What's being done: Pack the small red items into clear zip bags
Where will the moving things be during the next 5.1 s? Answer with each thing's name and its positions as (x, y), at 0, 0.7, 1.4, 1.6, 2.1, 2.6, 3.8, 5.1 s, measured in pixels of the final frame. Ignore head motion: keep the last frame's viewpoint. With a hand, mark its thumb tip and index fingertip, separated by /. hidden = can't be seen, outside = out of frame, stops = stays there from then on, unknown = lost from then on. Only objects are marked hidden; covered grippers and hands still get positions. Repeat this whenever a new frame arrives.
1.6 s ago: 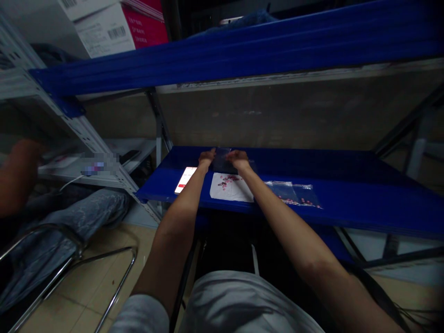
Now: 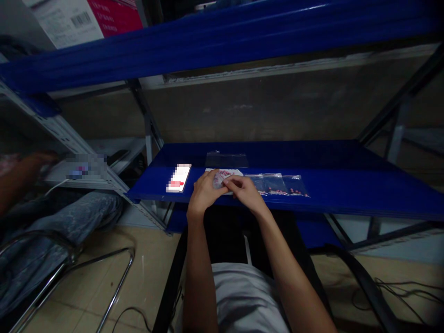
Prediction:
clear zip bag: (221, 180) (211, 184) (201, 182) (200, 181) (206, 181) (219, 183) (220, 183) (208, 185)
left hand: (227, 186)/(221, 171) (217, 186)/(209, 175) (210, 183)/(201, 173) (210, 182)/(201, 172) (215, 184)/(206, 173) (227, 191)/(223, 174) (228, 192)/(225, 174) (218, 186)/(216, 176)
right hand: (223, 181)/(223, 187) (227, 181)/(225, 182) (216, 178)/(212, 179) (215, 178)/(212, 180) (228, 168)/(227, 168) (230, 178)/(228, 176) (227, 178)/(224, 181) (212, 175)/(209, 178)

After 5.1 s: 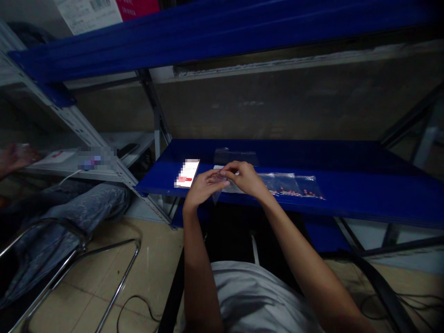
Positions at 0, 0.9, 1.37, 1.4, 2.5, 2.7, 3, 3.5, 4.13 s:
right hand: (223, 172)/(220, 175) (228, 178)/(226, 178) (230, 171)/(228, 173) (229, 171)/(227, 173) (227, 179)/(224, 181) (228, 178)/(225, 179) (230, 170)/(228, 172) (232, 171)/(228, 173) (228, 178)/(224, 178)

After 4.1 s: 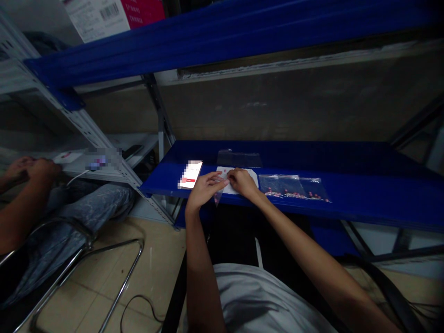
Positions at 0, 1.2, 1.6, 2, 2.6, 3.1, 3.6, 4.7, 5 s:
clear zip bag: (219, 188) (221, 188) (222, 188) (227, 188) (228, 188) (227, 191) (234, 184) (256, 187) (257, 188)
left hand: (229, 182)/(225, 174) (231, 183)/(227, 174) (232, 183)/(227, 174) (238, 189)/(236, 176) (238, 191)/(235, 173) (229, 177)/(228, 173) (233, 176)/(227, 173) (251, 178)/(248, 178) (256, 177)/(253, 180)
right hand: (231, 179)/(227, 179) (237, 174)/(234, 175) (239, 173)/(235, 174) (235, 178)/(231, 179) (231, 179)/(232, 189) (236, 180)/(232, 185) (243, 177)/(243, 177) (262, 178)/(264, 181) (260, 179)/(261, 182)

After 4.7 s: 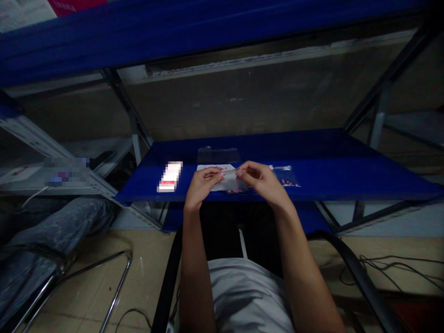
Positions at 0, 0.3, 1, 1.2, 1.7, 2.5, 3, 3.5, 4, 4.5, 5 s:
clear zip bag: (232, 182) (234, 183) (236, 182) (236, 182) (239, 180) (245, 179) (278, 168) (289, 172) (287, 177) stops
left hand: (226, 174)/(224, 174) (231, 173)/(229, 176) (238, 172)/(236, 175) (238, 173)/(236, 176) (239, 171)/(238, 173) (244, 167)/(241, 160) (277, 176)/(274, 166) (286, 173)/(282, 161) (254, 171)/(254, 168) (210, 157)/(211, 156) (238, 143)/(236, 148)
right hand: (236, 173)/(238, 176) (234, 175)/(236, 177) (237, 172)/(238, 175) (237, 173)/(238, 175) (241, 171)/(242, 172) (244, 176)/(246, 178) (285, 165)/(285, 166) (297, 174)/(301, 170) (300, 172)/(298, 172) (236, 156)/(238, 152) (238, 158)/(242, 153)

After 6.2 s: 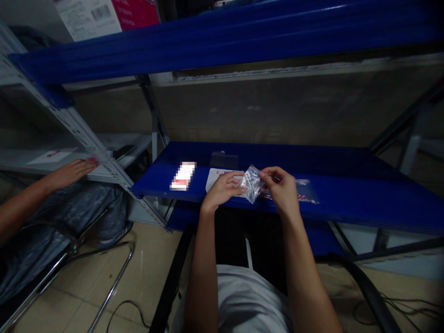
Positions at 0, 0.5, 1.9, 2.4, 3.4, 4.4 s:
clear zip bag: (251, 183) (243, 182) (228, 182) (215, 183) (215, 186) (214, 187)
left hand: (246, 189)/(248, 176) (241, 183)/(239, 172) (236, 191)/(230, 171) (222, 188)/(217, 177) (224, 184)/(222, 175) (227, 187)/(225, 175)
right hand: (258, 173)/(261, 174) (251, 177)/(256, 178) (232, 182)/(234, 187) (228, 176)/(227, 176) (229, 170)/(229, 171) (224, 174)/(222, 177)

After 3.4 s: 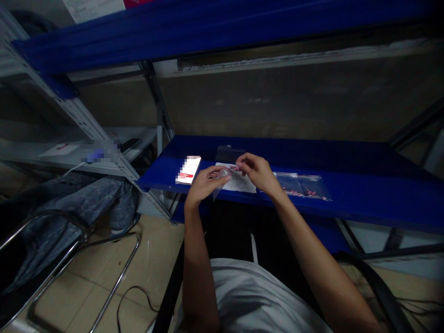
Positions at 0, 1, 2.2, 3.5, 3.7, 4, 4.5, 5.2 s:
left hand: (231, 178)/(228, 170) (234, 181)/(232, 170) (230, 177)/(226, 169) (228, 177)/(224, 170) (229, 177)/(224, 170) (227, 177)/(223, 170) (223, 174)/(220, 169) (228, 177)/(223, 170)
right hand: (237, 164)/(236, 165) (231, 168)/(229, 172) (225, 167)/(225, 169) (225, 167)/(224, 168) (223, 166)/(221, 168) (231, 164)/(227, 164) (229, 170)/(223, 170) (223, 167)/(223, 169)

